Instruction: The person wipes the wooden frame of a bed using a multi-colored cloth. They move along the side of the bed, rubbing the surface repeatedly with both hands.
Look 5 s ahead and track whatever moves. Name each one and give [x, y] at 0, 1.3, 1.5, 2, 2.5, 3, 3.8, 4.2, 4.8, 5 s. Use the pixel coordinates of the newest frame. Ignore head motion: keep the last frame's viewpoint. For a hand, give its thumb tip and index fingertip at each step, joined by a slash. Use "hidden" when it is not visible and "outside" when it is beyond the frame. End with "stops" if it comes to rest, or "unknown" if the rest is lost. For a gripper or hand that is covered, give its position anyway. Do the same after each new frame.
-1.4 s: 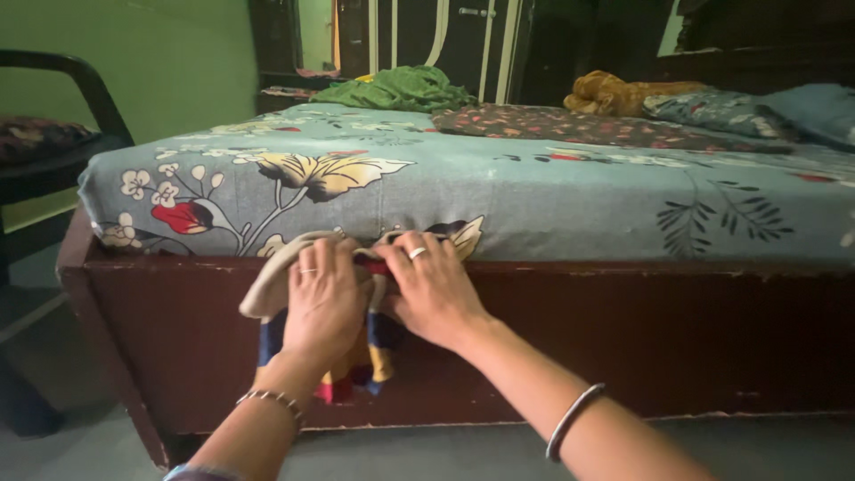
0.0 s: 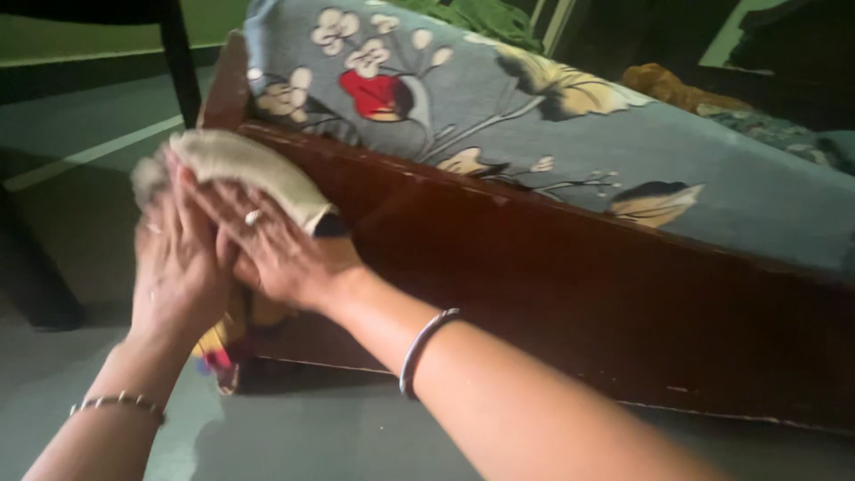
multi-colored striped cloth: [234, 234] [243, 385] [223, 366] [251, 281] [322, 371] [376, 290] [320, 310] [328, 223] [234, 175] [248, 322]
left hand: [234, 234]/[173, 171] [263, 403]/[195, 368] [275, 381]/[188, 354] [328, 338]/[248, 256] [386, 402]/[316, 366] [382, 299]/[352, 255] [312, 293]/[283, 251] [317, 255]/[293, 187] [217, 237]/[162, 195] [223, 303]/[204, 287]
right hand: [220, 259]/[196, 187] [258, 373]/[203, 378] [283, 374]/[237, 351] [300, 321]/[269, 251] [364, 397]/[325, 361] [422, 312]/[385, 230] [373, 329]/[331, 253] [315, 251]/[359, 152] [190, 249]/[191, 165] [255, 358]/[224, 327]

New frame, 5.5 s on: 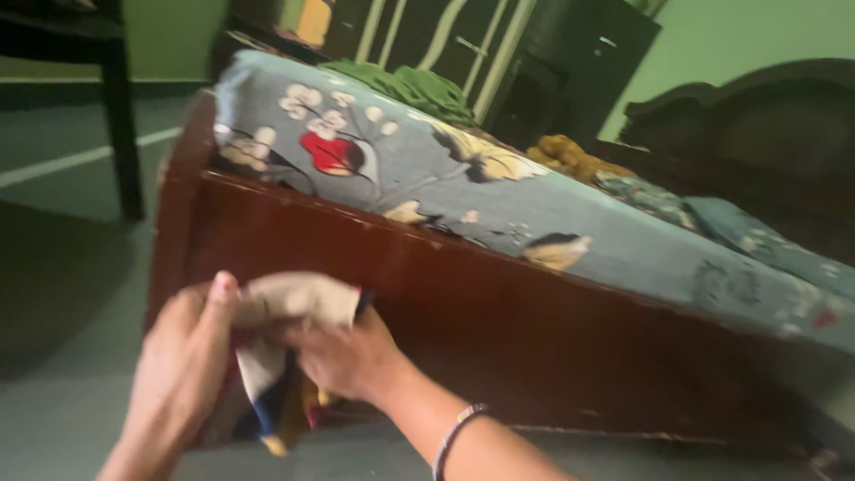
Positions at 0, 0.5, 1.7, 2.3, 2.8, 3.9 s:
multi-colored striped cloth: [274, 341] [238, 237] [378, 289] [262, 260] [475, 302] [512, 337]
left hand: [220, 284]/[222, 302] [227, 327]/[195, 262] [380, 336]/[381, 237] [261, 286]/[255, 187] [464, 338]/[459, 246] [509, 337]/[531, 290]
right hand: [304, 353]/[280, 333] [214, 291]/[213, 217] [385, 288]/[401, 240] [299, 252]/[301, 214] [477, 314]/[514, 267] [504, 342]/[555, 303]

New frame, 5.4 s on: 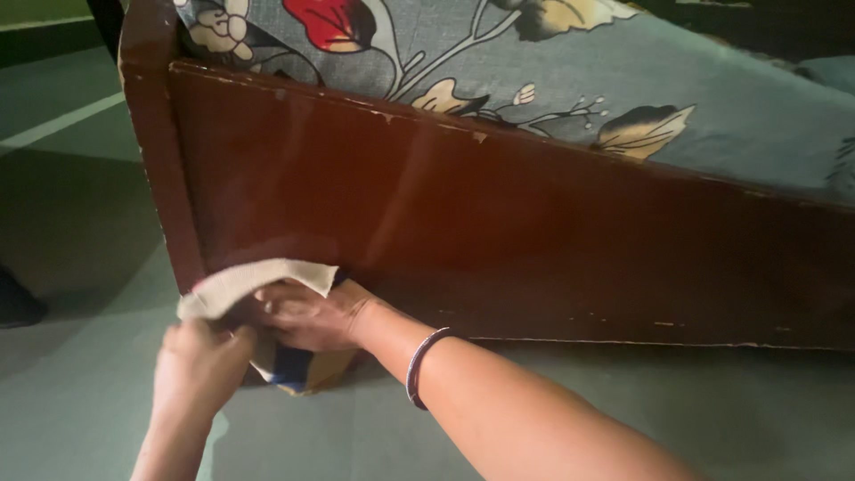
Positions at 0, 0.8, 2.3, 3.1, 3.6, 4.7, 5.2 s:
multi-colored striped cloth: [265, 318] [221, 231] [234, 272] [381, 215] [205, 135] [533, 245] [503, 248]
left hand: [247, 330]/[226, 331] [230, 283]/[183, 242] [199, 268]/[221, 287] [358, 246]/[331, 196] [222, 189]/[168, 122] [551, 194]/[557, 140] [517, 181]/[533, 145]
right hand: [295, 332]/[272, 329] [225, 260]/[180, 228] [238, 310]/[205, 292] [378, 219]/[374, 120] [148, 177]/[168, 33] [539, 219]/[580, 146] [521, 222]/[573, 145]

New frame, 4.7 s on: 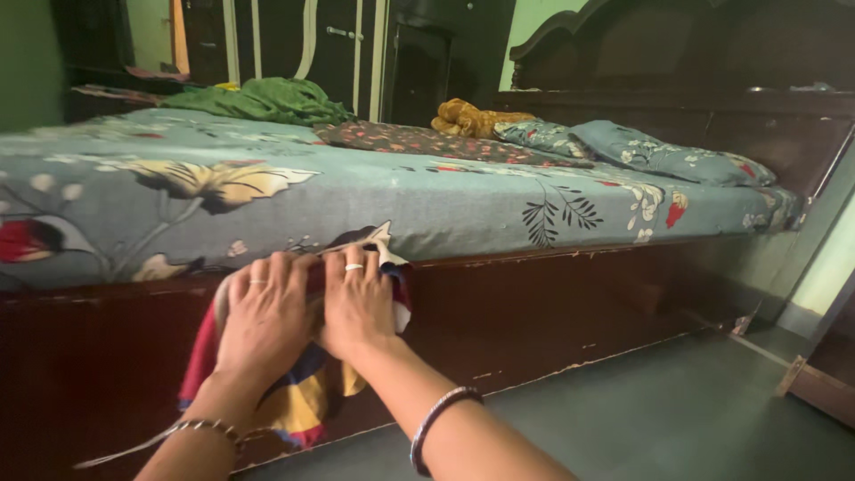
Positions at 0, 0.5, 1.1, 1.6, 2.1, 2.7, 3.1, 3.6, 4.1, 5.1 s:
multi-colored striped cloth: [310, 347] [286, 357] [298, 344] [322, 331] [316, 338] [287, 358] [81, 378] [129, 366] [188, 364] [346, 355]
left hand: [313, 300]/[305, 257] [283, 297]/[289, 265] [319, 301]/[298, 258] [328, 301]/[300, 272] [326, 299]/[298, 269] [292, 320]/[286, 274] [60, 358]/[38, 289] [155, 334]/[97, 288] [196, 347]/[162, 288] [374, 357]/[307, 331]
right hand: [318, 320]/[330, 255] [303, 328]/[324, 256] [309, 324]/[322, 258] [330, 314]/[329, 268] [328, 309]/[323, 270] [315, 327]/[313, 284] [79, 332]/[72, 288] [159, 318]/[130, 278] [188, 370]/[161, 280] [380, 346]/[322, 325]

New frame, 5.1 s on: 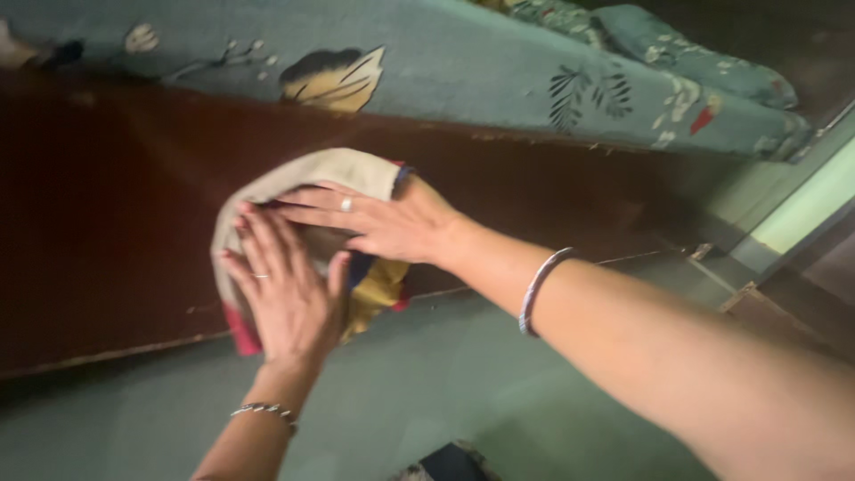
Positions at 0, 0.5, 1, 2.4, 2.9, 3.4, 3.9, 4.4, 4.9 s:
multi-colored striped cloth: [314, 243] outside [119, 304] outside outside [184, 226] [237, 232] [309, 222] [514, 239]
left hand: [347, 251]/[268, 209] [7, 294]/outside [124, 303]/[37, 328] outside outside [256, 246]/[165, 145] [250, 207]/[238, 130] [322, 239]/[301, 144] [522, 252]/[524, 178]
right hand: [354, 240]/[287, 204] outside/[4, 255] [142, 291]/[78, 310] outside outside [259, 235]/[194, 127] [305, 257]/[270, 137] [355, 234]/[343, 151] [532, 223]/[543, 183]

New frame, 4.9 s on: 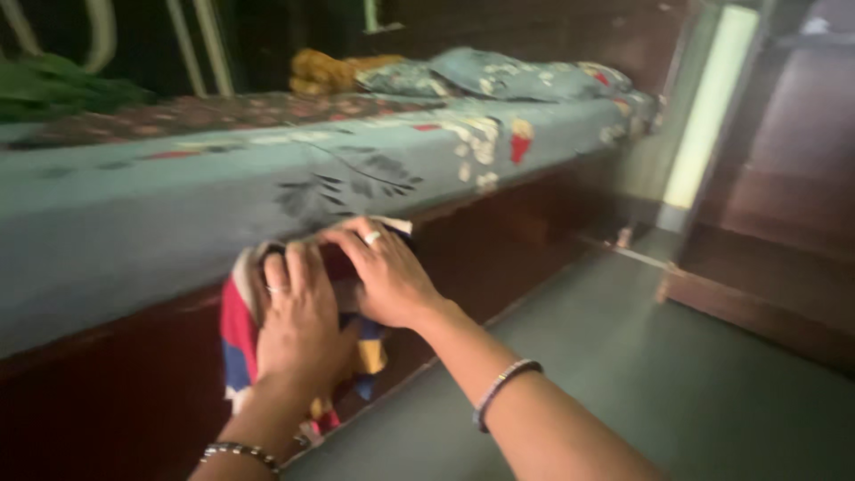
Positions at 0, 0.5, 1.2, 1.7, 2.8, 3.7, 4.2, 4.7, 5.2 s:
multi-colored striped cloth: [327, 314] [360, 285] [348, 290] [256, 347] hidden outside outside outside outside
left hand: [353, 321]/[307, 240] [372, 293]/[347, 227] [338, 290]/[323, 228] [252, 345]/[247, 246] unknown
right hand: [343, 285]/[326, 239] [383, 243]/[370, 226] [404, 264]/[359, 222] [350, 321]/[294, 261] unknown

